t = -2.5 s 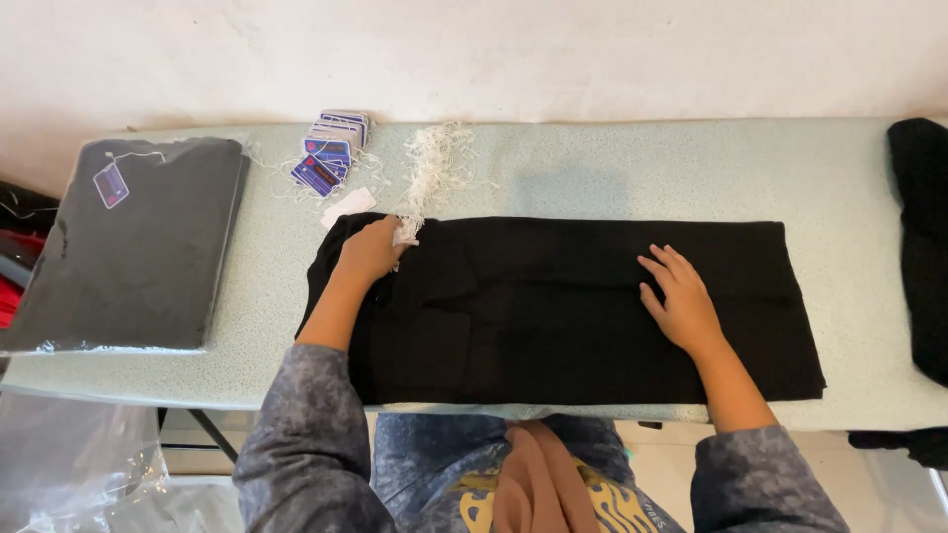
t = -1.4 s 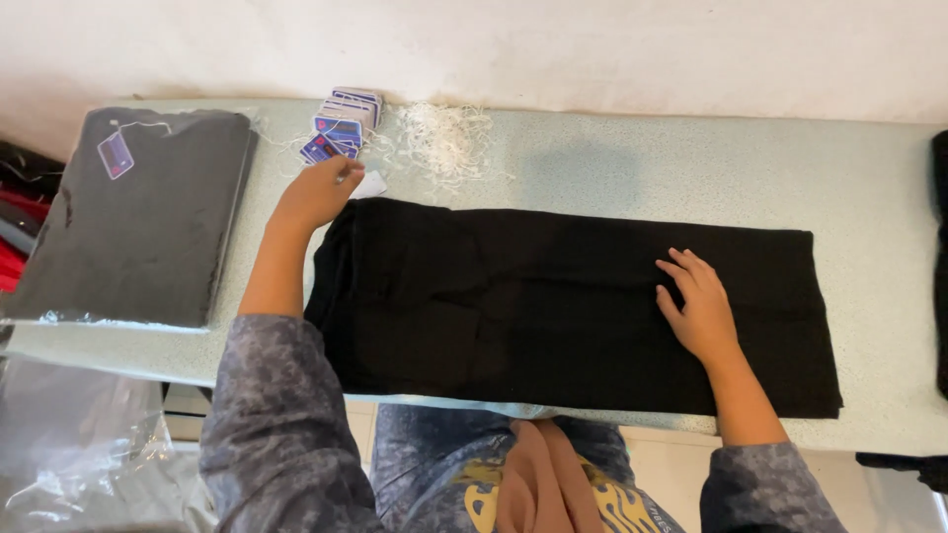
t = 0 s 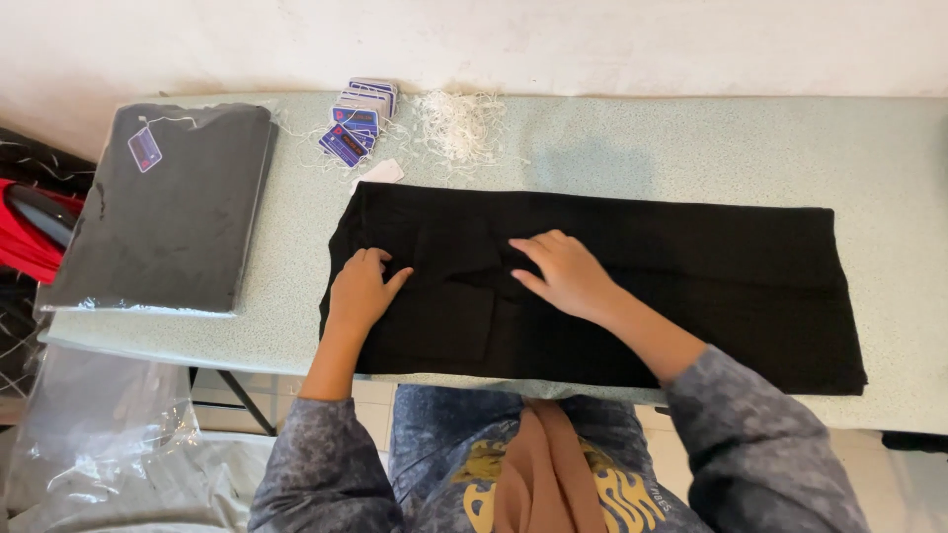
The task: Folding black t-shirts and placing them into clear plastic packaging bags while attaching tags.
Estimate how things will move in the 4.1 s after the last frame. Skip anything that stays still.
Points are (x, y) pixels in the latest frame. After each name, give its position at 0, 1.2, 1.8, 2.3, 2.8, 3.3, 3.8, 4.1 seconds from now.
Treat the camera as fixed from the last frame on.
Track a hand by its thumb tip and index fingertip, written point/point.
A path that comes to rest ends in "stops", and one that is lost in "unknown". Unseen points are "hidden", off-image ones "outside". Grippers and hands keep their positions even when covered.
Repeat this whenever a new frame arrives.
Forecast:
black t-shirt: (590, 290) (580, 289) (569, 289) (569, 289) (569, 289) (569, 289) (569, 289) (577, 281)
left hand: (406, 270)/(387, 261) (405, 230)/(370, 193) (424, 230)/(400, 201) (422, 227)/(400, 199) (510, 264)/(511, 234) (511, 283)/(503, 259) (424, 348)/(421, 318) (349, 363)/(319, 347)
right hand: (519, 274)/(514, 245) (482, 237)/(468, 196) (452, 289)/(439, 253) (587, 258)/(584, 218) (810, 281)/(799, 264) (842, 317)/(833, 282) (575, 347)/(568, 315) (498, 389)/(485, 357)

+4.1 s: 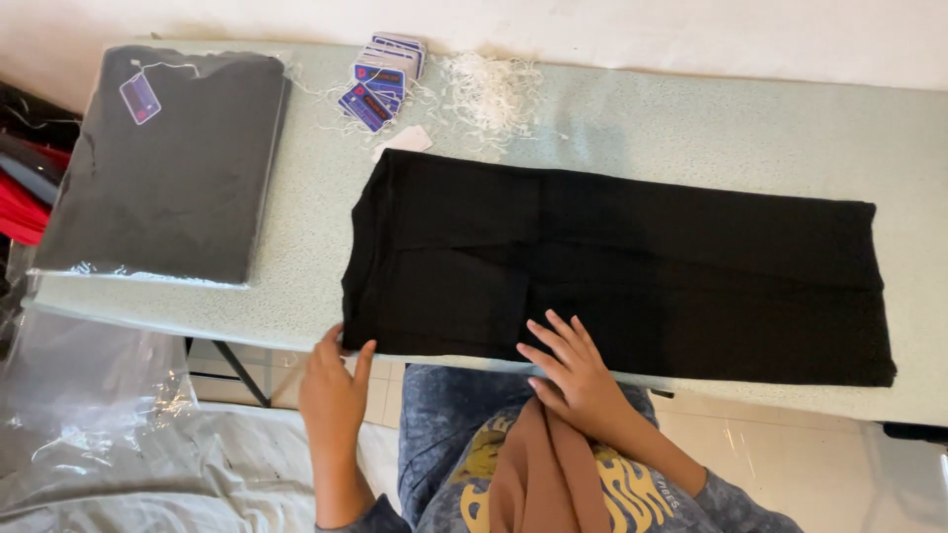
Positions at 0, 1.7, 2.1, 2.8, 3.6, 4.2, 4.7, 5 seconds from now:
black t-shirt: (615, 271) (709, 292) (705, 295) (724, 296) (736, 287) (686, 229) (604, 256) (606, 261)
left hand: (371, 346)/(337, 328) (686, 197)/(664, 158) (695, 214)/(678, 186) (652, 176)/(636, 174) (709, 343)/(700, 275) (589, 326)/(631, 286) (496, 352)/(547, 335) (479, 358)/(527, 342)
right hand: (531, 379)/(518, 346) (775, 357)/(731, 316) (845, 333)/(813, 313) (811, 213)/(809, 207) (844, 311)/(875, 292) (678, 281)/(709, 236) (602, 311)/(630, 261) (629, 327)/(651, 277)

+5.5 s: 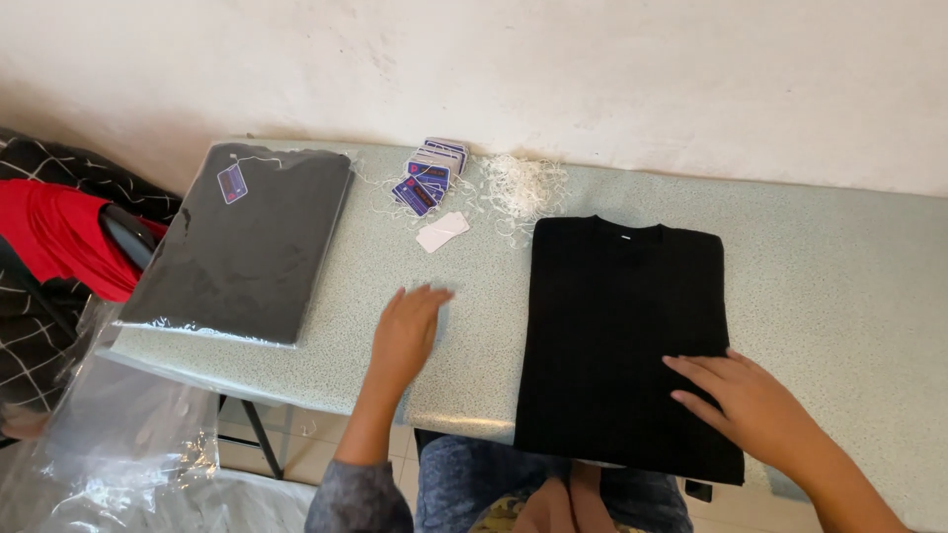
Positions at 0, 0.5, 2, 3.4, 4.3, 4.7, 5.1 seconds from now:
purple hang tag with string: (415, 195) (415, 195) (399, 200) (624, 237) (616, 385) (604, 392) (605, 376)
left hand: (434, 310)/(451, 294) (384, 220)/(381, 210) (402, 214)/(401, 216) (413, 219)/(411, 211) (617, 373)/(618, 353) (619, 358)/(600, 335) (609, 309)/(604, 307)
right hand: (675, 400)/(660, 361) (491, 289)/(491, 288) (420, 206)/(422, 197) (661, 255)/(655, 255) (688, 359)/(668, 343) (683, 346)/(675, 336) (681, 356)/(677, 352)

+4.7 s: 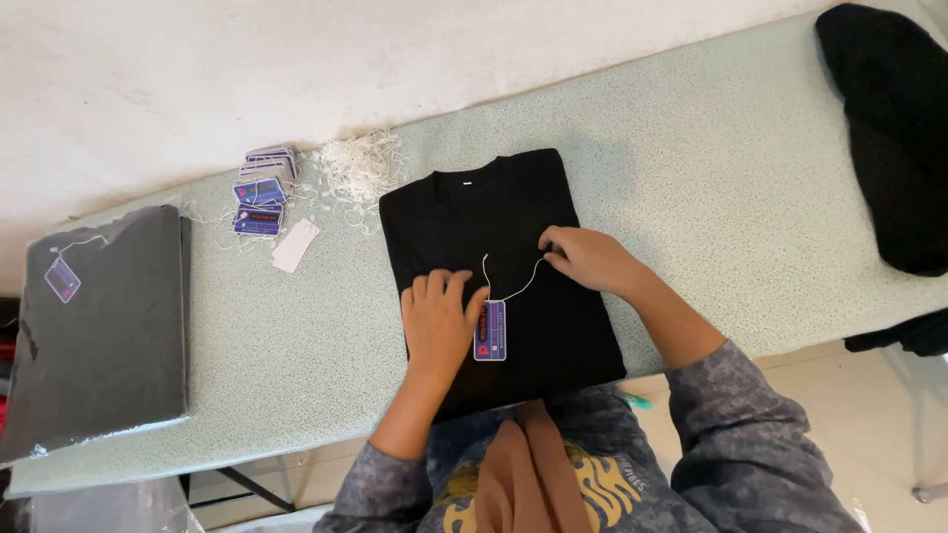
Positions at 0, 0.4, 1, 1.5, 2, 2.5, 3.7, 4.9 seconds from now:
purple hang tag with string: (490, 330) (489, 315) (481, 252) (485, 252) (484, 250) (484, 253) (486, 248) (482, 244)
left hand: (490, 294)/(468, 279) (475, 250)/(469, 250) (461, 193)/(461, 190) (463, 193)/(463, 191) (464, 192)/(465, 190) (464, 194)/(462, 190) (472, 190)/(474, 187) (475, 190)/(474, 189)
right hand: (548, 260)/(542, 251) (553, 268)/(550, 266) (487, 185)/(488, 180) (479, 188)/(485, 185) (478, 188)/(485, 184) (480, 189)/(486, 185) (484, 192)/(484, 187) (492, 249)/(491, 242)

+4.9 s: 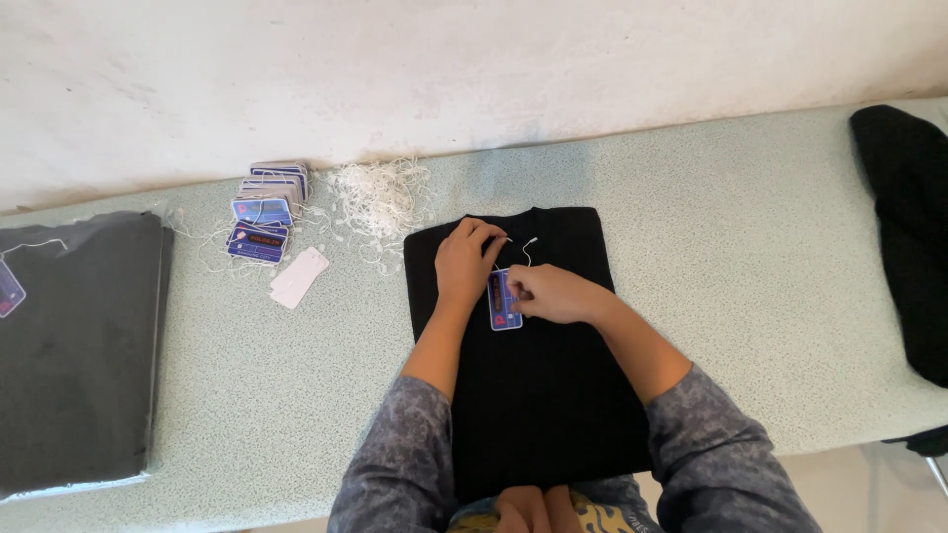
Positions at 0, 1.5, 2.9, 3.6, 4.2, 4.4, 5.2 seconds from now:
purple hang tag with string: (505, 299) (509, 309) (515, 308) (510, 307) (511, 308) (509, 308) (540, 366)
left hand: (503, 240)/(502, 238) (505, 238)/(502, 237) (505, 239)/(501, 238) (503, 239)/(501, 237) (503, 239)/(501, 238) (503, 240)/(501, 238) (566, 379)/(529, 324)
right hand: (517, 307)/(516, 299) (517, 236)/(512, 230) (519, 244)/(516, 237) (522, 228)/(519, 225) (510, 235)/(507, 229) (511, 234)/(505, 231) (558, 207)/(551, 196)

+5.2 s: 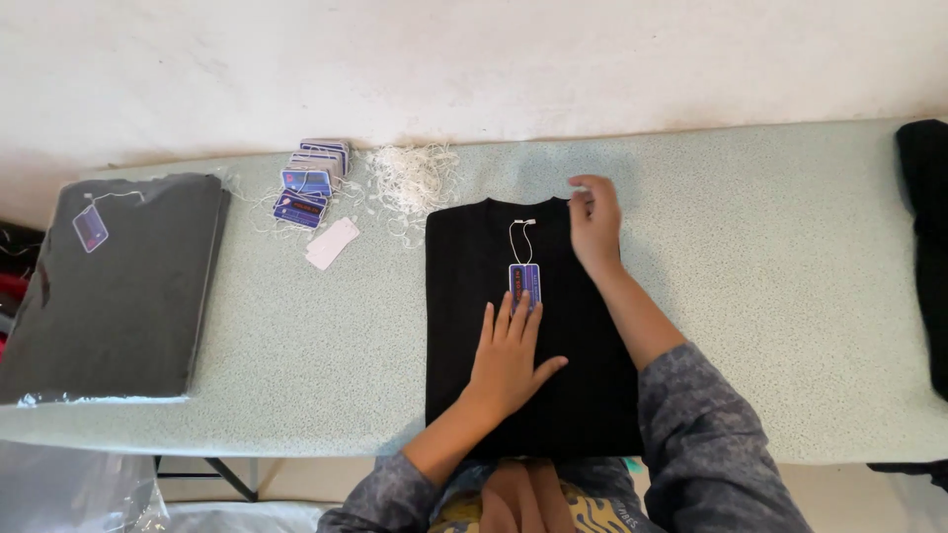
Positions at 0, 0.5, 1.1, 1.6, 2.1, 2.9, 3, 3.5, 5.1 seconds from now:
black t-shirt: (530, 329) (530, 317) (602, 281) (595, 302) stops
clear plastic bag: hidden (65, 480) (65, 480) (65, 480) (65, 480) (65, 480) (54, 462) (32, 470) (490, 403)
left hand: (567, 357)/(537, 304) (513, 417)/(485, 364) (567, 372)/(551, 318) (226, 466)/(214, 465) outside (155, 464)/(114, 472) (153, 469)/(128, 471) (95, 508)/(106, 497) unknown
right hand: (576, 195)/(569, 184) (535, 391)/(546, 335) (621, 348)/(643, 297) (535, 410)/(536, 363) (412, 403)/(407, 355) (426, 391)/(414, 349) (426, 390)/(416, 348) (413, 394)/(405, 351) (633, 304)/(572, 295)

